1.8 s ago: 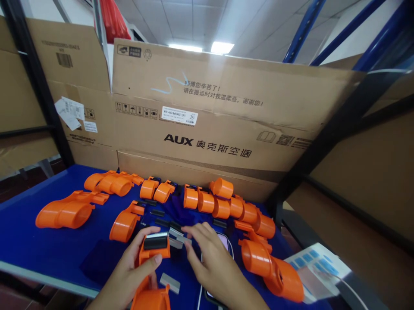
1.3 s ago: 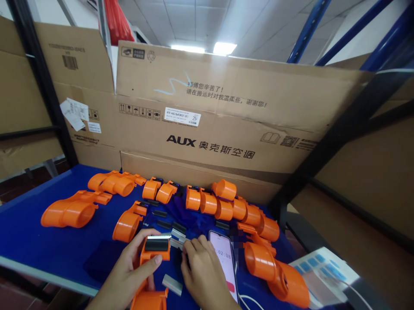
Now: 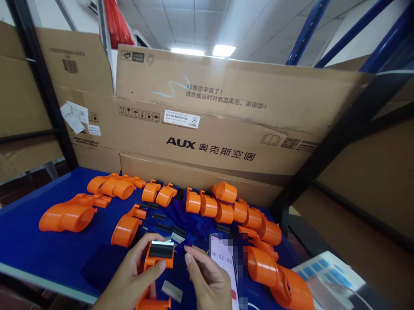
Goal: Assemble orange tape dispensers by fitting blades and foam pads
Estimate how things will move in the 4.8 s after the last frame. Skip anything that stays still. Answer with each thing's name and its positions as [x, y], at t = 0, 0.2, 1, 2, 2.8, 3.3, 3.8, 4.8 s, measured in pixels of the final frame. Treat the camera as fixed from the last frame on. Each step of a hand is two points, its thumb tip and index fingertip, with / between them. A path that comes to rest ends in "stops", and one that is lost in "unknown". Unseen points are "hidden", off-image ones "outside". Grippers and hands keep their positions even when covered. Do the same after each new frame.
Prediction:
orange tape dispenser body: [155, 282] [156, 281] [157, 280] [159, 282] [181, 281] [177, 274] [176, 272] [172, 258]
small blue plastic cap: [183, 251] [184, 251] hidden [160, 258] [171, 256] [164, 244] [164, 256] hidden
blue plastic cover: hidden hidden hidden [180, 211] [191, 233] [185, 245] [187, 251] [186, 283]
left hand: [167, 255]/[166, 240] [167, 252]/[166, 242] [170, 255]/[167, 236] [160, 256]/[164, 248] [168, 254]/[173, 233] [165, 244]/[163, 225] [160, 257]/[165, 225] [176, 260]/[171, 243]
right hand: [187, 254]/[187, 248] [186, 257]/[193, 240] unknown

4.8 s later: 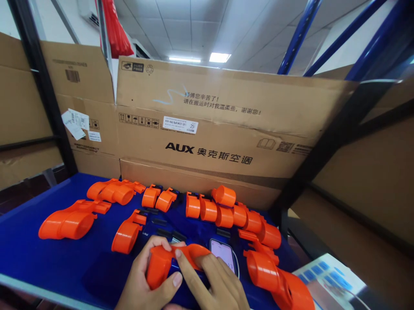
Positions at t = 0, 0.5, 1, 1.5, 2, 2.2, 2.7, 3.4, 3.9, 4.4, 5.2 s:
orange tape dispenser body: [173, 263] [166, 258] [127, 233] [130, 196] [140, 198] stops
orange tape dispenser body: [124, 194] [124, 194] [124, 194] [125, 194] [126, 194] [126, 194] [149, 205] [164, 288] [157, 291] [162, 284] [167, 282]
blue plastic cover: [188, 288] [184, 275] [147, 211] hidden hidden hidden hidden hidden hidden hidden hidden
serrated metal blade: hidden hidden hidden hidden hidden hidden hidden hidden [177, 243] [191, 251] [198, 250]
left hand: [177, 266]/[171, 249] [166, 268]/[164, 230] [127, 244]/[127, 226] [118, 206]/[136, 194] [130, 206]/[149, 188] [122, 202]/[140, 183] [144, 224]/[157, 196] [163, 269]/[165, 250] [154, 286]/[160, 261] [160, 273]/[158, 246] [165, 270]/[164, 243]
right hand: [172, 303]/[178, 251] [175, 286]/[184, 240] [204, 237]/[177, 245] [208, 236]/[186, 257] [214, 236]/[191, 258] [215, 235]/[193, 257] [210, 233]/[195, 232] [184, 237]/[181, 249] [185, 245]/[182, 251] [197, 250]/[192, 240] [204, 254]/[202, 249]

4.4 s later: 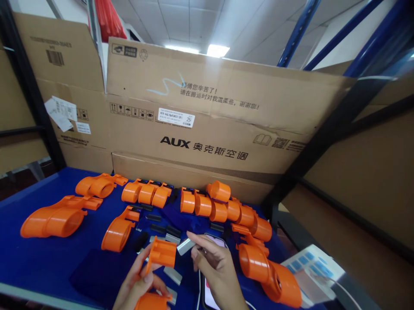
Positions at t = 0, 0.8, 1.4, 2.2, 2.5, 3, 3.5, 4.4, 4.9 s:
orange tape dispenser body: [155, 280] [161, 279] [162, 281] [147, 276] [152, 274] [159, 279] [154, 279] [147, 280] [152, 285]
serrated metal blade: [185, 246] [192, 245] [189, 249] [157, 234] [160, 232] [160, 237] [162, 237] [157, 236] [159, 244]
black foam roller: hidden hidden hidden [170, 228] [179, 221] [165, 245] [161, 245] [155, 243] [158, 251]
left hand: [153, 269]/[151, 241] [158, 267]/[158, 239] [162, 269]/[158, 244] [147, 256]/[140, 230] [154, 254]/[147, 228] [162, 261]/[154, 230] [161, 260]/[151, 231] [154, 254]/[145, 232] [163, 254]/[152, 238]
right hand: [191, 246]/[186, 236] [198, 249]/[196, 244] [195, 256]/[191, 243] [177, 233]/[176, 231] [176, 228]/[177, 222] [173, 254]/[163, 235] [190, 232]/[194, 227] [184, 245]/[180, 244] [184, 252]/[188, 252]

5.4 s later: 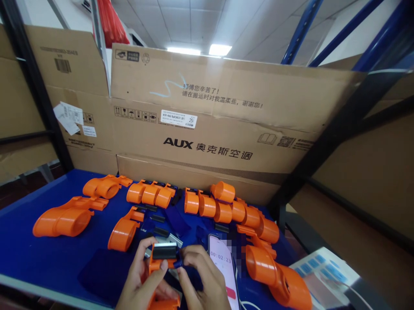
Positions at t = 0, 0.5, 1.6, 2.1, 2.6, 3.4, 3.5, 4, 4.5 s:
orange tape dispenser body: [159, 286] [160, 284] [156, 282] [182, 279] [182, 278] [184, 278] [172, 265] [170, 264] [147, 248]
serrated metal blade: [166, 245] [167, 242] hidden hidden hidden hidden [157, 260] hidden hidden
small blue plastic cap: [179, 261] [178, 257] [154, 253] [161, 255] [163, 256] [169, 269] hidden hidden hidden
blue plastic cover: hidden hidden hidden [189, 244] [188, 256] [195, 262] [198, 277] [193, 277] [168, 228]
left hand: [171, 255]/[160, 241] [170, 255]/[160, 238] [147, 248]/[157, 240] [157, 249]/[170, 237] [163, 252]/[168, 240] [165, 272]/[168, 237] [166, 276]/[169, 237] [166, 264]/[161, 232] [135, 259]/[141, 227]
right hand: [185, 266]/[183, 270] [181, 270]/[181, 271] [174, 222]/[174, 224] [189, 234]/[182, 226] [195, 263]/[189, 241] [202, 281]/[198, 244] [200, 296]/[195, 248] [191, 298]/[195, 249] [211, 250]/[182, 252]

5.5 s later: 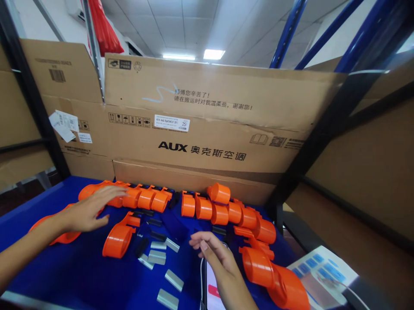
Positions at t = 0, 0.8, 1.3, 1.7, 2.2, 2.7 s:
orange tape dispenser body: [67, 232] [90, 236] [105, 238] [160, 282] [145, 292] [156, 291]
serrated metal blade: [174, 280] [174, 280] [174, 280] [174, 280] [174, 278] [189, 264]
right hand: [201, 239]/[191, 238] [185, 261]/[177, 265] [182, 254]/[175, 250] [172, 234]/[170, 254] [173, 270]/[172, 271] [188, 255]/[187, 265]

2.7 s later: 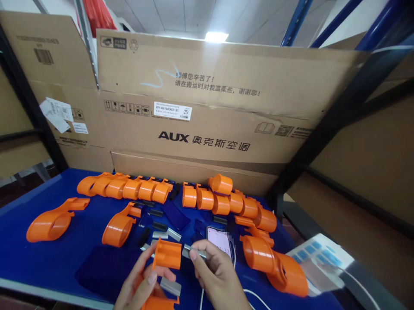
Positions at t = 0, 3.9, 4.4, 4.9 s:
right hand: [191, 245]/[190, 254] [161, 280]/[156, 238] [155, 223]/[149, 217] [167, 234]/[165, 234]

